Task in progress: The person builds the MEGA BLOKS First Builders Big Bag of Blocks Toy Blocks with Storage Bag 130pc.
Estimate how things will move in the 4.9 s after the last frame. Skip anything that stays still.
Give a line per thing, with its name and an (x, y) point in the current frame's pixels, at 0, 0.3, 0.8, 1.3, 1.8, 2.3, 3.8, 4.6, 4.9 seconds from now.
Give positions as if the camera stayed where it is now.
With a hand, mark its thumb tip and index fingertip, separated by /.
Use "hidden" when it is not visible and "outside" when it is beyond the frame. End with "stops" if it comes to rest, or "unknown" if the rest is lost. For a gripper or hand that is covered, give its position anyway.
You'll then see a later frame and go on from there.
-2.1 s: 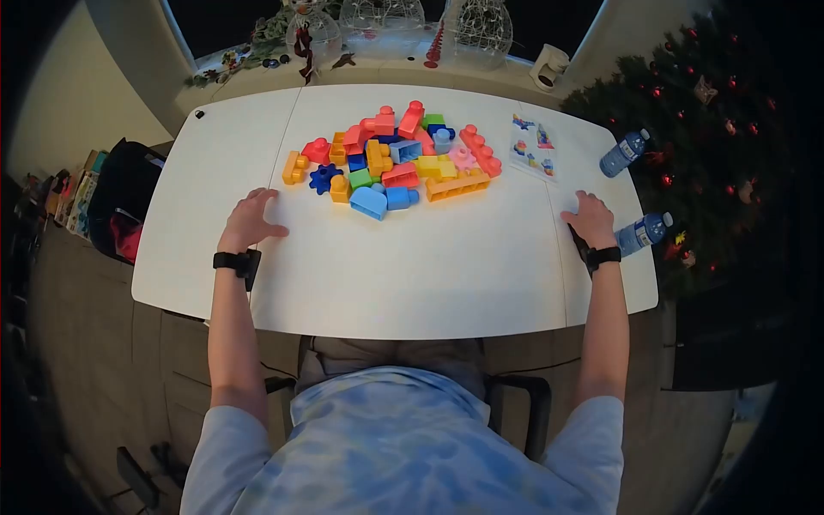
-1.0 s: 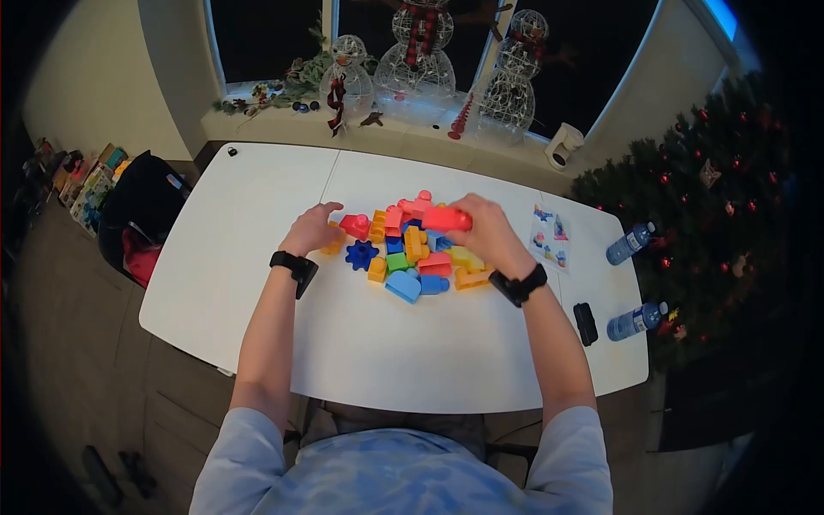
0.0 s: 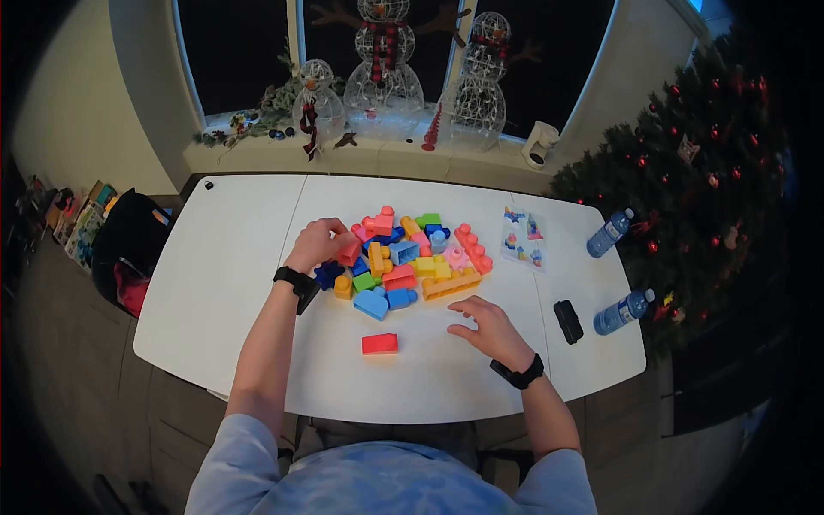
red two-stud block: (384, 220) (384, 220) (371, 226) (394, 233) (420, 342) (413, 343) hidden (414, 348) (410, 352)
red two-stud block: (317, 247) (317, 247) (317, 247) (317, 247) (317, 247) (317, 247) (450, 361) (444, 345) (435, 352)
left hand: (351, 243)/(344, 239) (367, 228)/(367, 219) (374, 236)/(356, 221) (392, 250)/(394, 225) (389, 358)/(391, 331) (395, 356)/(391, 337) (431, 363)/(451, 356) (397, 359)/(394, 340) (393, 363)/(389, 345)
right hand: (449, 331)/(453, 310) (445, 321)/(448, 302) (449, 320)/(451, 303) (446, 321)/(453, 291) (422, 354)/(427, 337) (415, 355)/(418, 336) (451, 370)/(443, 342) (435, 359)/(439, 339) (422, 367)/(426, 343)

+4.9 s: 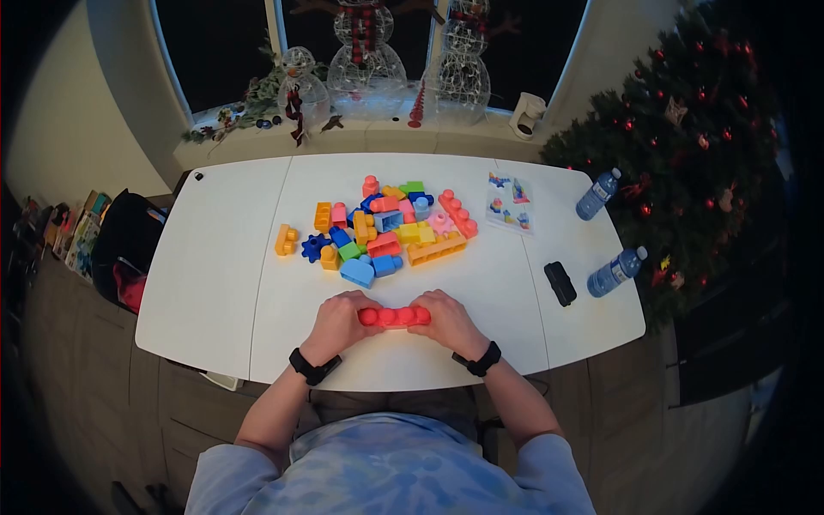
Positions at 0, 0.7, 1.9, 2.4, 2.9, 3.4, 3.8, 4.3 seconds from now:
red two-stud block: (368, 317) (357, 320) (353, 316) (352, 319) stops
red two-stud block: (422, 315) (429, 318) (426, 314) (423, 315) (419, 317) (418, 317) (439, 322) (436, 319)
long coral four-stud block: (458, 212) (456, 211) (393, 314) (393, 316) stops
long orange four-stud block: (436, 250) (436, 250) (436, 250) (436, 250) (436, 250) (436, 250) (432, 252) (443, 277)
left hand: (380, 329)/(376, 311) (359, 335)/(358, 303) (372, 328)/(371, 307) (371, 326)/(372, 307) (370, 326)/(372, 306) (369, 326)/(372, 306) (372, 332)/(372, 309) (370, 333)/(370, 310)
right hand: (411, 332)/(413, 308) (465, 224)/(469, 213) (412, 323)/(408, 306) (412, 325)/(408, 311) (412, 325)/(409, 307) (412, 324)/(409, 306) (441, 269)/(441, 250) (460, 289)/(459, 267)

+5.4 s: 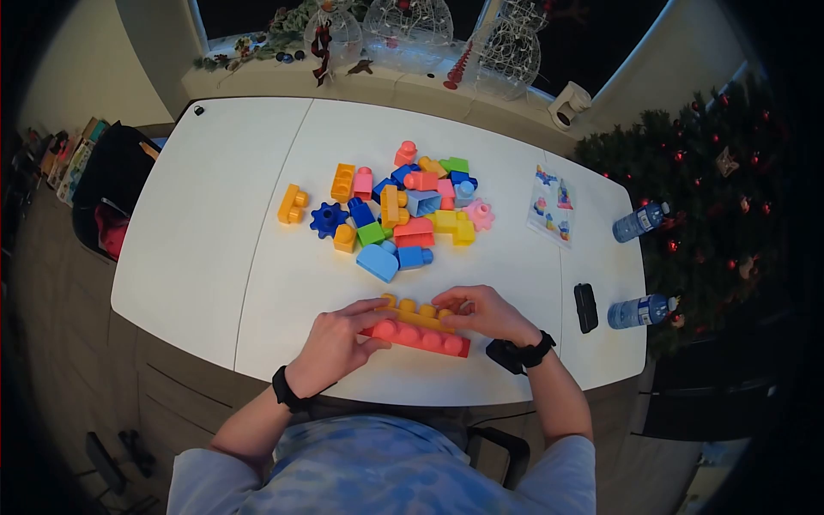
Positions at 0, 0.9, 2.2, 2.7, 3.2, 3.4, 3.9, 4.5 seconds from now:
long orange four-stud block: (418, 313) (416, 310) (402, 308) (416, 311) (414, 310) (419, 309) (422, 310) (427, 311)
coral one-stud block: (363, 183) (363, 183) (369, 185) (391, 310) stops
coral one-stud block: (406, 153) (406, 153) (406, 153) (406, 153) (406, 153) (406, 153) (406, 155) (415, 269)
left hand: (385, 344)/(393, 316) (386, 342)/(387, 287) (375, 207)/(370, 177) (384, 330)/(401, 297) (391, 342)/(402, 296) (389, 342)/(395, 298) stops
right hand: (444, 322)/(433, 302) (438, 356)/(440, 313) (438, 350)/(442, 313) unknown

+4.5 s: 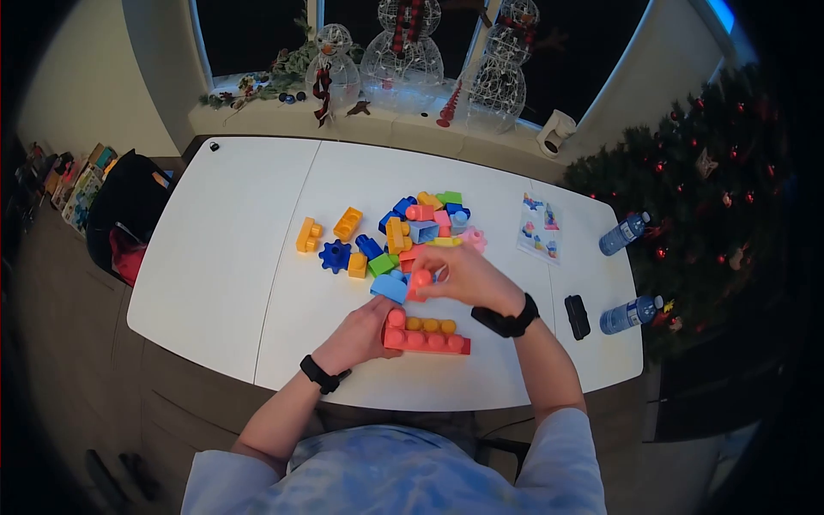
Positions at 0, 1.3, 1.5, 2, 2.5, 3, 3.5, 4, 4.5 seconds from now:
long orange four-stud block: (431, 326) (439, 326) (439, 326) (439, 326) (444, 326) (450, 326) (449, 324) (450, 325) hidden
coral one-stud block: (420, 285) (416, 320) stops
coral one-stud block: (420, 212) (414, 212) (416, 221) (440, 301) (435, 322) stops
pink one-stud block: (443, 223) (443, 223) (443, 223) (443, 223) (443, 223) (443, 223) (435, 224) (451, 226) (456, 318)
right hand: (419, 293)/(419, 273) (419, 214)/(410, 201) (420, 223)/(410, 210) (443, 321)/(438, 289) (440, 320)/(436, 312) (443, 284)/(446, 274) (438, 225)/(435, 223) (451, 244)/(449, 218) (462, 322)/(453, 305)

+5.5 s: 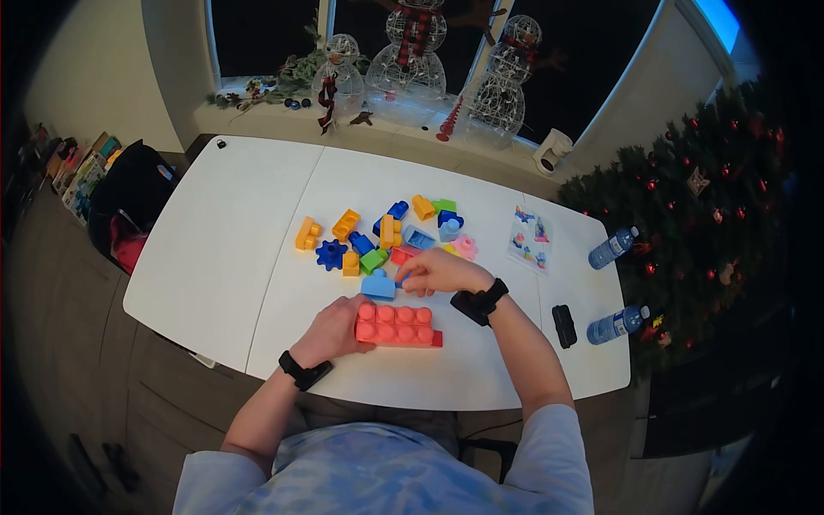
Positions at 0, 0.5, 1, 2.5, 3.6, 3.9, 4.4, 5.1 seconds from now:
long coral four-stud block: (394, 335) (394, 325) (367, 326) (398, 326) (397, 328) (398, 326) (380, 329) (382, 331)
orange two-stud block: (390, 232) (388, 229) (380, 317) stops
orange two-stud block: (345, 224) (345, 224) (345, 224) (349, 222) (404, 294) (406, 286) (402, 311) (404, 312)
left hand: (370, 347)/(370, 308) (372, 341)/(364, 301) (370, 341)/(363, 302) (371, 340)/(364, 300) (371, 341)/(363, 301) (371, 340)/(363, 300) (370, 341)/(363, 302) (353, 332)/(355, 291)
right hand: (403, 288)/(400, 286) (392, 246)/(391, 218) (378, 338)/(373, 305) (360, 224)/(341, 213) (405, 315)/(410, 287) (408, 304)/(412, 271) (403, 332)/(397, 293) (386, 335)/(391, 284)

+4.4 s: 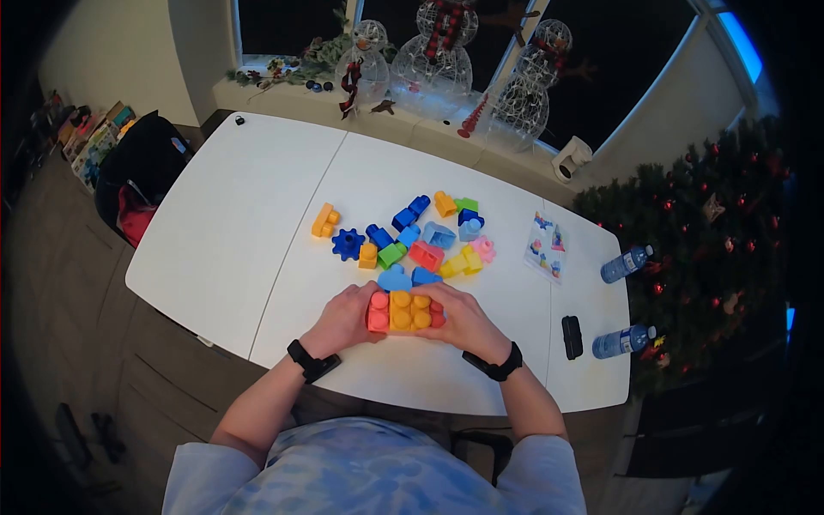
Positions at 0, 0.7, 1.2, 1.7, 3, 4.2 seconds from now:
orange one-stud block: (368, 256) (368, 256) (366, 255) (382, 297) stops
orange one-stud block: (444, 203) (444, 203) (444, 203) (444, 203) (445, 195) (442, 300)
left hand: (381, 337)/(378, 297) (365, 328)/(372, 286) (368, 267)/(372, 246) (382, 306)/(393, 283) (381, 334)/(376, 294) (381, 335)/(378, 292)
right hand: (418, 332)/(416, 292) (400, 335)/(410, 282) (399, 335)/(412, 282) (402, 333)/(411, 284) (448, 202)/(449, 185) (439, 309)/(440, 289)

